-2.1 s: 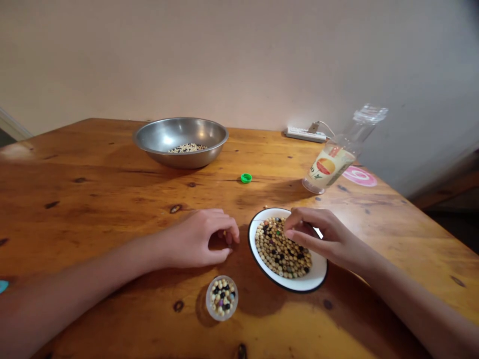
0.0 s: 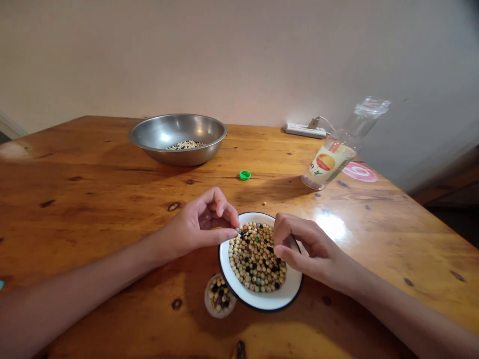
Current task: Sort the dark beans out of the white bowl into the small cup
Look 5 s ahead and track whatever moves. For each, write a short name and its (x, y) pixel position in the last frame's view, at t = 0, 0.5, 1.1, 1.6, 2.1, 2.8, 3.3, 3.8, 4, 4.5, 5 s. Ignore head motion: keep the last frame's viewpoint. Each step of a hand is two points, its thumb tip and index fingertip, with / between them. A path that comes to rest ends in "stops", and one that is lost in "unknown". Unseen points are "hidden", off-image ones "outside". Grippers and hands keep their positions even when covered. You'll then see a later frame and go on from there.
small pale bean: (264, 203) (264, 203) (264, 203) (264, 203) (264, 203) (264, 203) (264, 203) (264, 203) (270, 199) (277, 193) (277, 198)
small pale bean: (238, 230) (238, 231) (243, 233) (249, 240) hidden hidden hidden hidden hidden hidden hidden
left hand: (236, 233)/(215, 217) (237, 234)/(217, 219) (241, 238)/(231, 224) (241, 241)/(244, 235) (245, 244)/(248, 235) (237, 248)/(246, 255) (244, 248)/(257, 239) (241, 248)/(257, 234) (242, 246)/(257, 232) (242, 231)/(253, 224) (242, 231)/(254, 225)
right hand: (271, 246)/(285, 258) (270, 247)/(285, 258) (270, 258)/(281, 266) (283, 270)/(289, 277) (273, 265)/(280, 274) (290, 228)/(302, 237) (283, 203)/(282, 208) (267, 204)/(267, 210) (269, 202)/(274, 206) (279, 193)/(286, 199) unknown

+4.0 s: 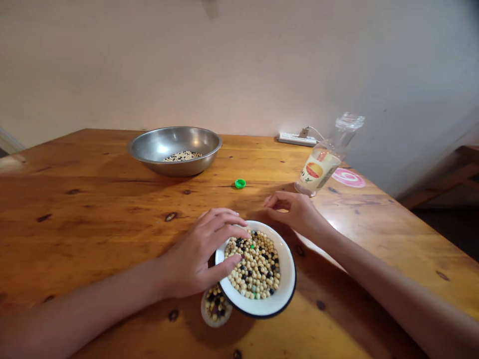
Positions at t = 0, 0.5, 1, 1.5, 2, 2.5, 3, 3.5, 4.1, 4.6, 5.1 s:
small pale bean: (263, 207) (270, 201) (269, 206) (269, 212) (268, 220) (243, 234) (233, 215) (240, 217) (240, 221) stops
left hand: (237, 254)/(251, 240) (237, 239)/(247, 232) (237, 239)/(248, 233) (236, 237)/(248, 234) (233, 234)/(242, 225) (240, 238)/(240, 238) (232, 216)/(231, 216) (238, 217)/(238, 216) (238, 219)/(241, 217) stops
right hand: (263, 210)/(268, 214) (271, 201)/(278, 206) unknown

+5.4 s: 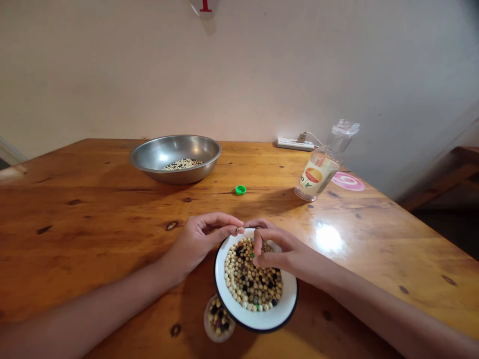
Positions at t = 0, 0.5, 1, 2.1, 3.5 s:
small pale bean: (241, 230) (241, 232) (244, 237) (252, 253) hidden
left hand: (240, 230)/(242, 227) (240, 232)/(240, 229) (242, 239)/(244, 236) (249, 255)/(252, 254) (244, 247)/(243, 247)
right hand: (251, 262)/(260, 262) (253, 262)/(264, 261) (256, 264)/(264, 264) (246, 259)/(258, 260) (250, 251)/(250, 259)

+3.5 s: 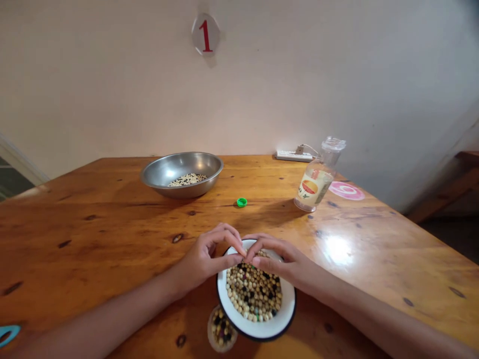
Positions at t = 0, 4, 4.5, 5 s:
left hand: (243, 258)/(243, 258) (177, 137)/(184, 139) (200, 177)/(189, 174) (187, 156)/(180, 158)

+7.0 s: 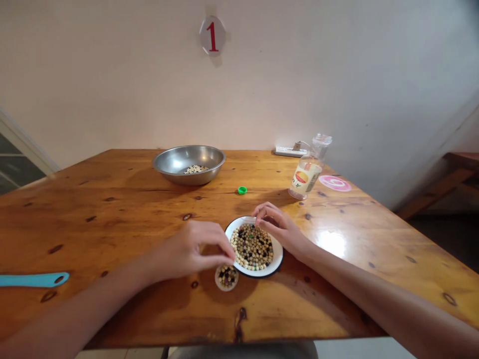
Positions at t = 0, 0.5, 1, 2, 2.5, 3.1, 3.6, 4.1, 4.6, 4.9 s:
left hand: (233, 258)/(234, 262) (235, 228)/(234, 226) (236, 228)/(236, 227) (237, 231)/(237, 230) (239, 236)/(239, 234) (240, 238)/(239, 238) (233, 226)/(228, 229) (237, 232)/(235, 232) (231, 257)/(228, 256) (226, 282)/(236, 293)
right hand: (256, 220)/(260, 227) (258, 223)/(263, 232) (257, 223)/(261, 233) (252, 229)/(248, 237) (251, 233)/(248, 240) (247, 240)/(246, 238) (251, 234)/(255, 239) (249, 236)/(253, 240) (252, 230)/(255, 236) (254, 227)/(255, 234)

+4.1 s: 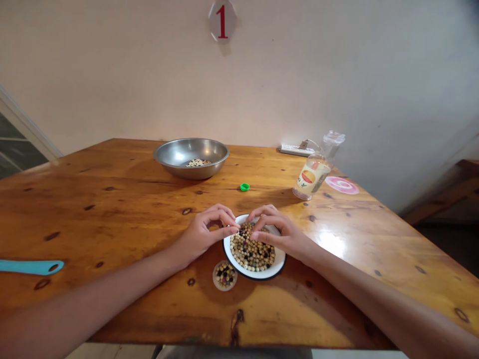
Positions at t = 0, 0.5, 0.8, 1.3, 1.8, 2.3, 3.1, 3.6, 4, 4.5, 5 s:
left hand: (237, 230)/(236, 230) (231, 257)/(227, 255) (224, 282)/(233, 294) (225, 276)/(223, 281) (228, 278)/(221, 279) (226, 277)/(225, 281) (230, 279)/(230, 283) (230, 276)/(229, 286) (229, 227)/(229, 227) (232, 225)/(230, 225) (235, 229)/(233, 229)
right hand: (251, 236)/(254, 240) (254, 230)/(257, 236) (256, 226)/(257, 233) (256, 226)/(257, 233) (256, 226)/(258, 234) (256, 226)/(258, 234) (256, 227)/(258, 234) (255, 227)/(257, 234) (255, 231)/(261, 239) (254, 235)/(258, 242) (253, 235)/(257, 243)

